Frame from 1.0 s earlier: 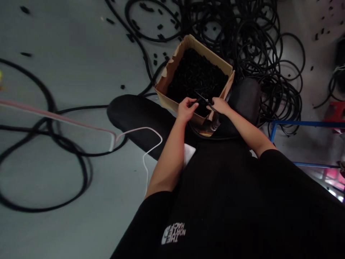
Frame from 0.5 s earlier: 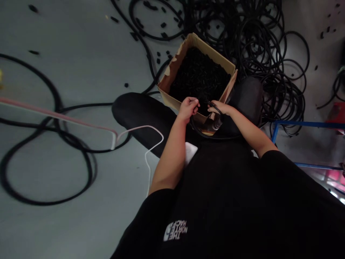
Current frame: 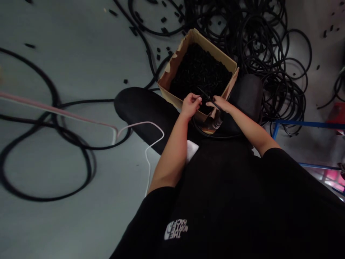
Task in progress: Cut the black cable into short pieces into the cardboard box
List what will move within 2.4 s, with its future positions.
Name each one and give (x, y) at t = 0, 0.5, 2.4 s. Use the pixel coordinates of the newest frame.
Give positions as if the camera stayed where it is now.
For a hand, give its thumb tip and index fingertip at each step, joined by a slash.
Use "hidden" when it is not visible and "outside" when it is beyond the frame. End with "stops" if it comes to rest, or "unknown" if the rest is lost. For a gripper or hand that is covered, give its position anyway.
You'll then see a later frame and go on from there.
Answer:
left hand: (206, 95)/(197, 98) (199, 93)/(197, 95) (207, 98)/(198, 100)

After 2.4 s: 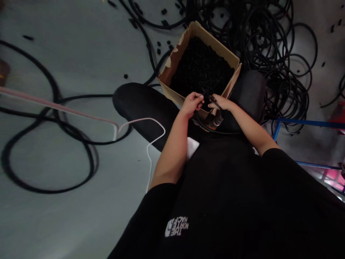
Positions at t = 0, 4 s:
right hand: (210, 107)/(211, 102) (213, 108)/(214, 109)

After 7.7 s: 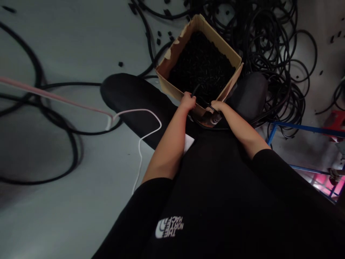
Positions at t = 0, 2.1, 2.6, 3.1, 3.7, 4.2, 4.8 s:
black-handled scissors: (211, 105) (213, 99) (212, 96) (212, 99) stops
long black cable: (195, 91) (198, 92) (202, 95) (201, 94) (204, 99) stops
left hand: (197, 96)/(193, 94) (201, 94)/(201, 95) (207, 94)/(203, 98) (203, 95)/(202, 96) (207, 94)/(204, 100) (204, 92)/(202, 98) (203, 96)/(203, 101)
right hand: (207, 111)/(210, 112) (213, 104)/(215, 105) (210, 101)/(213, 101) (213, 104)/(215, 103) (210, 105)/(211, 105) (211, 104)/(212, 104) (212, 106)/(213, 107)

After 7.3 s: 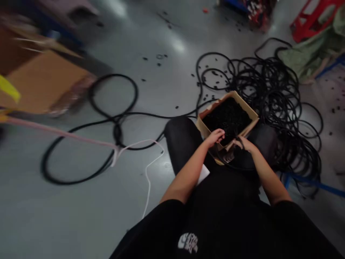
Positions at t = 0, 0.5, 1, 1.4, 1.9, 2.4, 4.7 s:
left hand: (229, 132)/(224, 133) (231, 134)/(227, 136) (229, 131)/(226, 135) (228, 131)/(226, 136) (222, 130)/(224, 134) (229, 135)/(225, 135) (226, 135)/(223, 133)

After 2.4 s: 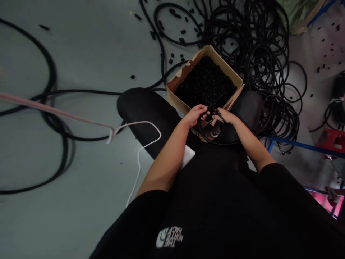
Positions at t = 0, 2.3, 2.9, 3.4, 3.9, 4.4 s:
long black cable: (206, 112) (202, 106) (203, 107) (204, 109) (203, 108) (199, 105)

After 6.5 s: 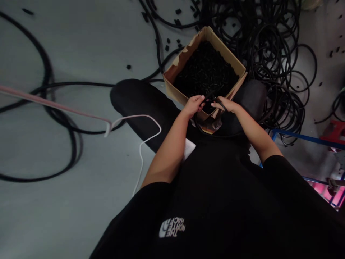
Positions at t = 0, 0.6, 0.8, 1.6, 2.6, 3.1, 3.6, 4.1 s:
long black cable: (204, 100) (203, 98) (203, 99) (205, 100) (204, 101) (203, 98) (202, 98) (182, 101)
left hand: (210, 94)/(206, 101) (209, 97)/(202, 98) (210, 96)/(203, 99) (209, 98)/(203, 99) (209, 98)/(202, 99) (210, 98)/(201, 97) (209, 97)/(200, 98) (176, 85)/(181, 89)
right hand: (205, 108)/(216, 104) (214, 107)/(218, 108) (214, 106)/(217, 106) (209, 110)/(215, 106) (210, 111)/(215, 106) (213, 104)/(217, 105) (213, 108)/(218, 108) (209, 115)/(215, 115)

